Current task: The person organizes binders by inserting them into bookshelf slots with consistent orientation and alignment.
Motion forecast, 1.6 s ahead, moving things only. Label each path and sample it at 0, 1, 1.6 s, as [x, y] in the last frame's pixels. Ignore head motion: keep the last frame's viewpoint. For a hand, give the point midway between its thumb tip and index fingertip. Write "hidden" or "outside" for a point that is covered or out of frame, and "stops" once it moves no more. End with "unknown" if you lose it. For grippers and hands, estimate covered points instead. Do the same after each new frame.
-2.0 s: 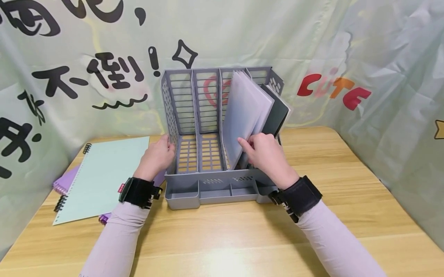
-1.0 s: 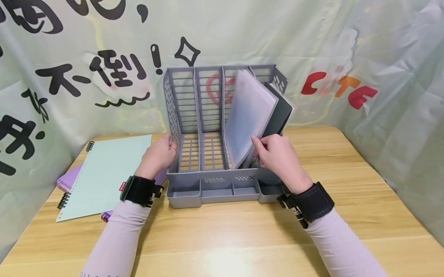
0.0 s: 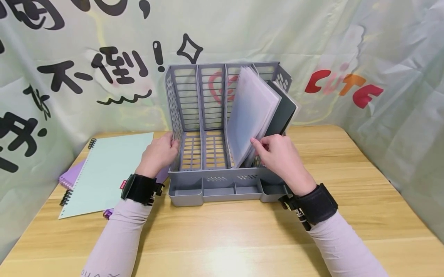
left hand: [178, 144] [174, 141] [139, 137]
right hand: [259, 151] [252, 156] [212, 167]

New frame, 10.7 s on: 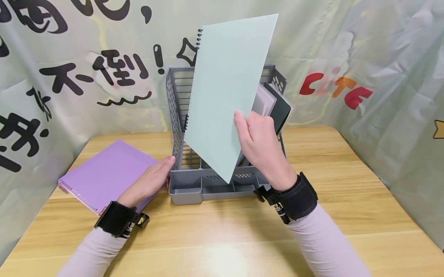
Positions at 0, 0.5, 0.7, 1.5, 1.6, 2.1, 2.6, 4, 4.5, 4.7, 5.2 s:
mint green spiral notebook: [225, 94] [237, 91] [240, 91] [240, 91] [238, 91] [228, 97] [223, 97] [227, 105] [229, 109] stops
right hand: [248, 126] [258, 127] [260, 128] [256, 125] [254, 125] [240, 123] [235, 122] [237, 143] stops

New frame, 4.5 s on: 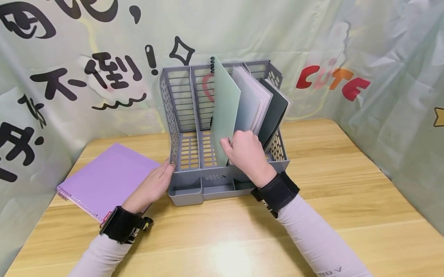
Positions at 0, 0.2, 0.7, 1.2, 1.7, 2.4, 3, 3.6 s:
left hand: [175, 158] [176, 158] [175, 158] [176, 157] [175, 156] [163, 157] [133, 161] [97, 168]
right hand: [237, 144] [238, 144] [236, 143] [231, 149] [226, 160] [199, 166] [162, 171] [140, 180]

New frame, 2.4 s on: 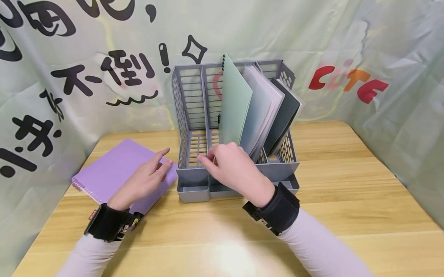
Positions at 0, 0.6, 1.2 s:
purple spiral notebook: [121, 173] [121, 173] [129, 180]
left hand: [173, 154] [143, 157] [110, 163]
right hand: [208, 165] [171, 167] [150, 175]

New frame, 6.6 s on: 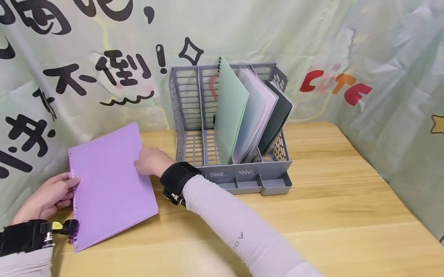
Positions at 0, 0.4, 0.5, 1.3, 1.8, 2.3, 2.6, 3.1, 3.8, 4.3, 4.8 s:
purple spiral notebook: [111, 185] [107, 185] [107, 185] [127, 179] [141, 166] [156, 160] [163, 156] [188, 145] [221, 136] [243, 133] [258, 115]
left hand: [82, 182] [86, 181] [87, 181] [108, 171] [121, 163] [134, 156] [145, 150] [161, 145] [181, 140] stops
right hand: [142, 165] [129, 167] [127, 168] [146, 166] [164, 162] [178, 163] [188, 163] [214, 158] [241, 154] [262, 151] [272, 137]

